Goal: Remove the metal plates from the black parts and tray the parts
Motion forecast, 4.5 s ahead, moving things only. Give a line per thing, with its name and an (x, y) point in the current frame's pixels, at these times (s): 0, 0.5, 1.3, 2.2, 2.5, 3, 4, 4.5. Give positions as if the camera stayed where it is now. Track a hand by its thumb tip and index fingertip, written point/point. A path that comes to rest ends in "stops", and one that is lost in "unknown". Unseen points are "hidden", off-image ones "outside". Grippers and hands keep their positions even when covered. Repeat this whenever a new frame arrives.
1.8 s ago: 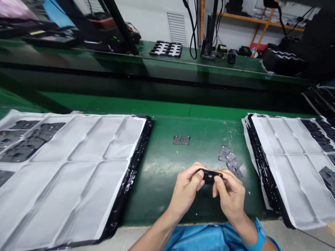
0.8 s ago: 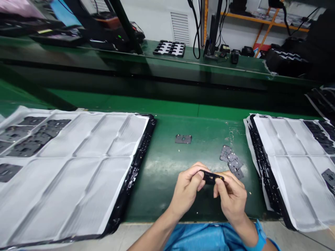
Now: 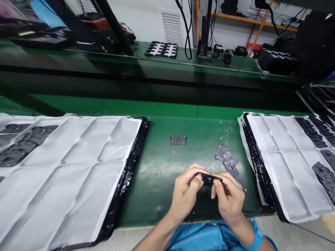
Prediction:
black plastic part with holes: (208, 178) (208, 178) (208, 180) (210, 179) (209, 180) (209, 178) (204, 169) (205, 173)
left hand: (202, 173)/(209, 180) (201, 172)/(208, 182) (202, 175)/(209, 183) (204, 175)/(211, 183) (203, 174)/(208, 183) (202, 177)/(209, 183) (199, 170)/(201, 171) (199, 171)/(199, 180)
right hand: (216, 181)/(208, 181) (216, 181)/(208, 180) (217, 182)/(210, 180) (218, 181)/(211, 181) (217, 182)/(210, 181) (217, 179)/(210, 181) (211, 171)/(207, 166) (213, 169)/(208, 171)

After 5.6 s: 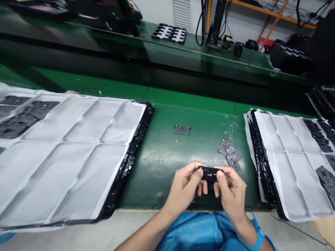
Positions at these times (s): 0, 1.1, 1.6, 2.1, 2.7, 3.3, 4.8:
black plastic part with holes: (210, 174) (208, 175) (208, 175) (207, 176) (191, 157) (182, 131) (183, 131)
black plastic part with holes: (233, 162) (233, 162) (233, 162) (233, 162) (233, 162) (233, 163) (217, 165)
left hand: (207, 168)/(207, 174) (204, 166)/(206, 175) (204, 172)/(205, 177) (202, 170)/(202, 177) (187, 151)/(186, 153) (179, 129)/(178, 128) (213, 170)/(212, 178)
right hand: (218, 171)/(212, 173) (217, 180)/(211, 174) (216, 169)/(210, 171) (215, 170)/(208, 174) (210, 170)/(209, 159) (233, 164)/(233, 156) (220, 169)/(219, 169)

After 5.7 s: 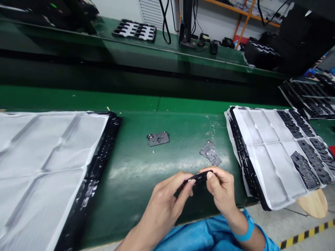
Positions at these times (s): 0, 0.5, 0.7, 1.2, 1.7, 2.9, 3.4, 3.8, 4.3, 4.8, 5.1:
black plastic part with holes: (199, 178) (203, 178) (208, 177) (201, 179) (200, 176) (198, 176) (198, 175) (198, 176) (198, 176) (197, 175) (197, 178)

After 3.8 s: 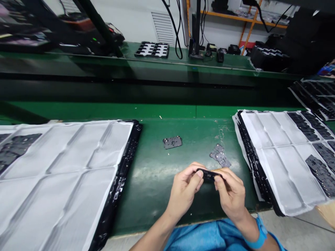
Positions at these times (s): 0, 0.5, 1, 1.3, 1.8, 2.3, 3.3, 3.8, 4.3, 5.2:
black plastic part with holes: (209, 175) (209, 175) (208, 175) (209, 177) (209, 179) (210, 180) (196, 186) (182, 172) (171, 160) (170, 147)
left hand: (204, 171)/(208, 177) (204, 172)/(208, 176) (205, 170)/(207, 170) (204, 172)/(207, 173) (201, 172)/(204, 175) (204, 176)/(208, 178) (191, 178)/(192, 181) unknown
right hand: (218, 177)/(208, 176) (218, 177)/(208, 176) (216, 176)/(208, 175) (216, 177)/(208, 176) (217, 180)/(212, 175) (219, 175)/(212, 178) (204, 183)/(201, 185) unknown

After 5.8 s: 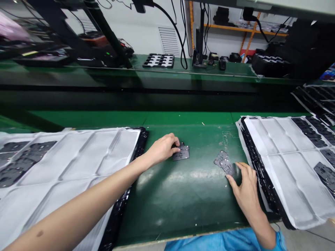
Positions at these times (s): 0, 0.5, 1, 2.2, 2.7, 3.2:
black plastic part with holes: (228, 167) (230, 167) (230, 170) (232, 171) (230, 175) (228, 180)
left hand: (178, 149)/(178, 148) (181, 151)/(180, 152) (219, 174)/(220, 167) (222, 193)/(217, 170) (218, 182)/(219, 167) (221, 184)/(223, 190)
right hand: (232, 173)/(235, 164) (234, 174)/(234, 164) (234, 173)/(230, 176) (239, 171)/(236, 166) (238, 175)/(232, 170) (236, 176)/(226, 178)

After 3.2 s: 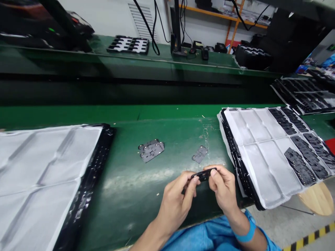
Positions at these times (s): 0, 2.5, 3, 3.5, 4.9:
black plastic part with holes: (204, 175) hidden hidden (203, 166) (194, 178)

